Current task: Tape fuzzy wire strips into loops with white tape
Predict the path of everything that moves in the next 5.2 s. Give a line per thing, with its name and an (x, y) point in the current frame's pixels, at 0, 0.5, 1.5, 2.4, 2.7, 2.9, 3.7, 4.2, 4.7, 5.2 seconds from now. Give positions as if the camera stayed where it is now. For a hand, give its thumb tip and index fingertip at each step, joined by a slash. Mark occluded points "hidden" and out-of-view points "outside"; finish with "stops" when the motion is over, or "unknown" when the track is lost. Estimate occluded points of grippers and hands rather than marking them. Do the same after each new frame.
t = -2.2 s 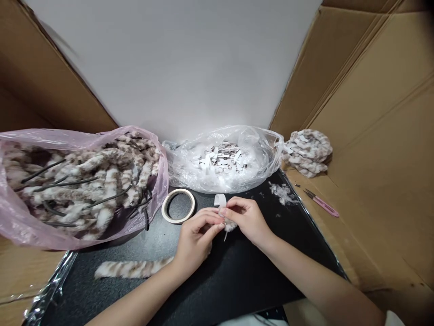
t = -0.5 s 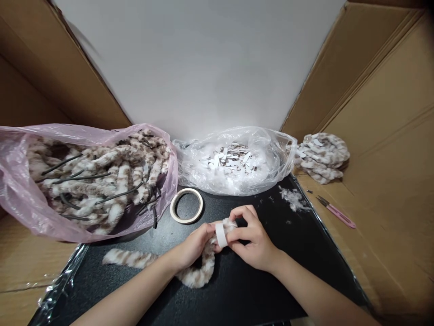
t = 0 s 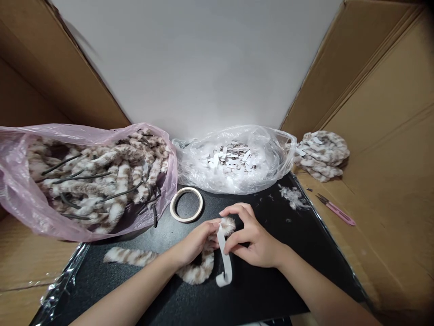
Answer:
white and brown fuzzy strip: (190, 274) (147, 265) (150, 269) (156, 266) (156, 265) (156, 265) (145, 266) (151, 263) (151, 264) (166, 259)
piece of white tape: (225, 255) (228, 249) (232, 225) (233, 220) (231, 223) (231, 225) (224, 237) (235, 243) (245, 249) (227, 228)
left hand: (222, 224)/(223, 235) (226, 236)/(227, 237) (227, 247)/(242, 241) (233, 235)/(225, 240) (231, 233)/(226, 232) (229, 234)/(227, 245) (229, 236)/(219, 250) (229, 240)/(226, 242) (223, 251)/(237, 243) (229, 255)/(240, 251)
right hand: (230, 244)/(226, 256) (230, 219)/(229, 225) (229, 230)/(235, 211) (228, 227)/(239, 211) (228, 235)/(235, 224) (227, 236)/(234, 230) (227, 240)/(230, 240) (237, 222)/(228, 224) (226, 225)/(229, 234) (223, 241)/(230, 218)

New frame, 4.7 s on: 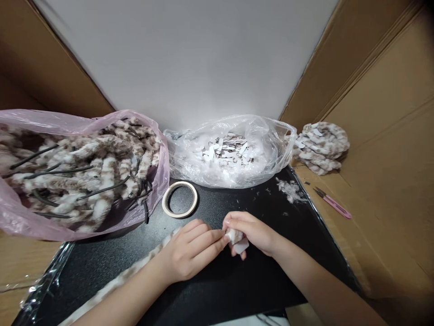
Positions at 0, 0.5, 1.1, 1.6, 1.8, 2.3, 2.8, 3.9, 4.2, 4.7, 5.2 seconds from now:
white and brown fuzzy strip: (139, 265) (155, 259) (160, 256) (153, 261) (146, 265) (137, 268) (133, 270) (115, 277) stops
piece of white tape: (241, 245) (223, 224) (228, 213) (226, 219) (229, 218) (215, 233) (220, 235) (216, 231) (216, 232) (218, 231) (220, 223)
left hand: (217, 248)/(232, 240) (224, 252)/(236, 248) (227, 231)/(230, 232) (227, 230)/(222, 237) (226, 230)/(217, 236) (228, 234)/(230, 233) (226, 230)/(230, 233) (225, 231)/(221, 226) (225, 229)/(222, 215) (225, 234)/(223, 223) (222, 230)/(219, 220)
right hand: (221, 221)/(225, 230) (218, 238)/(225, 213) (222, 223)/(234, 206) (221, 231)/(236, 218) (223, 229)/(238, 218) (221, 236)/(227, 232) (228, 234)/(232, 241) (229, 233)/(222, 227) (232, 229)/(220, 230) (230, 228)/(222, 229) (226, 227)/(223, 227)

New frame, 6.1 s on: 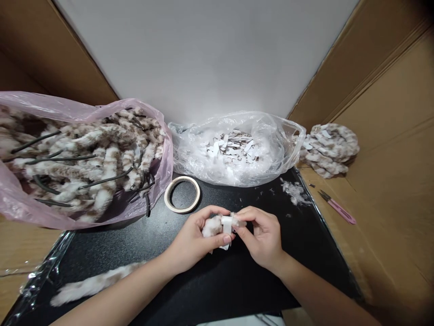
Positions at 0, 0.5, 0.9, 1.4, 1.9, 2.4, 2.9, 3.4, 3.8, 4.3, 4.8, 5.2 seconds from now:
white and brown fuzzy strip: (129, 270) (130, 265) (113, 275) (114, 275) (122, 271) (131, 267) (130, 266) (125, 270) (111, 274) (106, 274) (112, 272) (116, 270)
left hand: (234, 238)/(230, 217) (218, 222)/(221, 217) (226, 221)/(227, 217) (218, 220)/(222, 215) (224, 226)/(225, 226) (219, 221)/(217, 224) (218, 222)/(214, 229) (224, 217)/(216, 235) (228, 230)/(221, 233) (225, 224)/(217, 232) (221, 224)/(211, 234) (226, 230)/(220, 239)
right hand: (235, 224)/(233, 225) (230, 222)/(231, 226) (241, 217)/(231, 221) (234, 220)/(229, 218) (232, 212)/(232, 217) (224, 227)/(220, 233) (224, 227)/(220, 232) (226, 227)/(221, 232) (225, 231)/(222, 235) (230, 221)/(227, 222) (225, 220)/(227, 222) (235, 219)/(232, 226)

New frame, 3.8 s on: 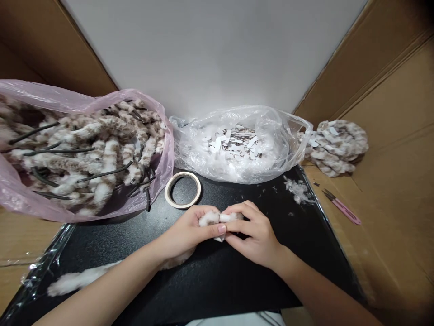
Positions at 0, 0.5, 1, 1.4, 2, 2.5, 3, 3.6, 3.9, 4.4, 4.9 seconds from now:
white and brown fuzzy strip: (108, 269) (105, 269) (110, 267) (114, 266) (122, 260) (138, 255) (165, 257) (106, 266) (110, 265) (126, 258) (135, 254)
piece of white tape: (223, 220) (223, 217) (224, 219) (226, 219) (226, 216) (226, 219) (224, 218) (223, 219) (223, 221) (226, 222) (230, 233)
left hand: (229, 228)/(222, 231) (226, 222)/(218, 229) (222, 221)/(211, 231) (228, 228)/(221, 236) (220, 216)/(216, 222) (218, 220)/(216, 220) (218, 221)/(218, 212) (223, 224)/(223, 229) (223, 224)/(222, 228) (223, 221)/(224, 226) (227, 243)/(232, 236)
right hand: (226, 229)/(223, 233) (231, 218)/(228, 219) (226, 217)/(229, 219) (237, 217)/(233, 224) (230, 217)/(233, 219) (228, 217)/(234, 219) (233, 224)/(232, 227) (231, 225)/(230, 231) (233, 226)/(232, 229) (227, 224)/(233, 224) (233, 228)/(236, 223)

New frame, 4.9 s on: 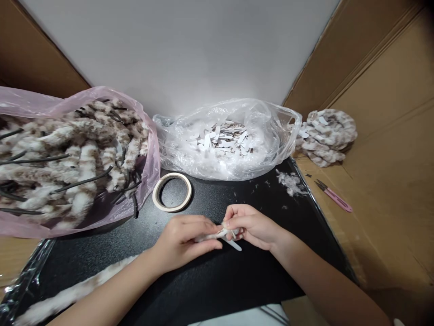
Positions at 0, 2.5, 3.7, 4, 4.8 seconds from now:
white and brown fuzzy strip: (119, 267) (145, 278) (230, 234) (228, 238) (228, 249)
left hand: (219, 244)/(225, 236) (122, 201)/(106, 234) (220, 196)/(223, 201) (209, 189)/(219, 196) (219, 197)/(221, 192)
right hand: (225, 228)/(229, 222) (182, 259)/(169, 241) (245, 185)/(238, 185) (239, 190)/(235, 202) (235, 195)/(235, 206)

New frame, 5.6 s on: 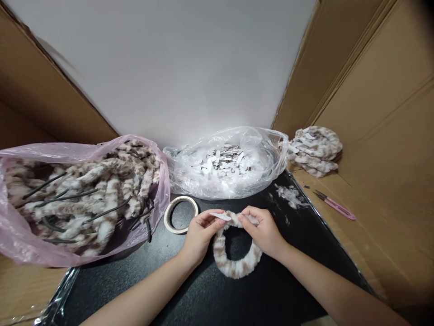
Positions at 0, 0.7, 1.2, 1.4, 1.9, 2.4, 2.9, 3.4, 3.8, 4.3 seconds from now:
white and brown fuzzy strip: (237, 269) (236, 276) (234, 277) (234, 277) (236, 279) (234, 276) (233, 283) (233, 286) (232, 287) (235, 289)
left hand: (226, 220)/(224, 214) (228, 223)/(227, 215) (229, 223)/(227, 215) (231, 226)/(229, 215) (216, 208)/(226, 208) (225, 215)/(225, 216) (230, 222)/(229, 218) (231, 224)/(230, 218) stops
right hand: (239, 216)/(242, 227) (234, 218)/(233, 228) (230, 226)/(230, 222) (233, 227)/(233, 224) (248, 205)/(248, 216) (237, 216)/(238, 228) (234, 222)/(245, 238) (238, 220)/(239, 225) (234, 223)/(232, 227) (233, 223)/(231, 225)

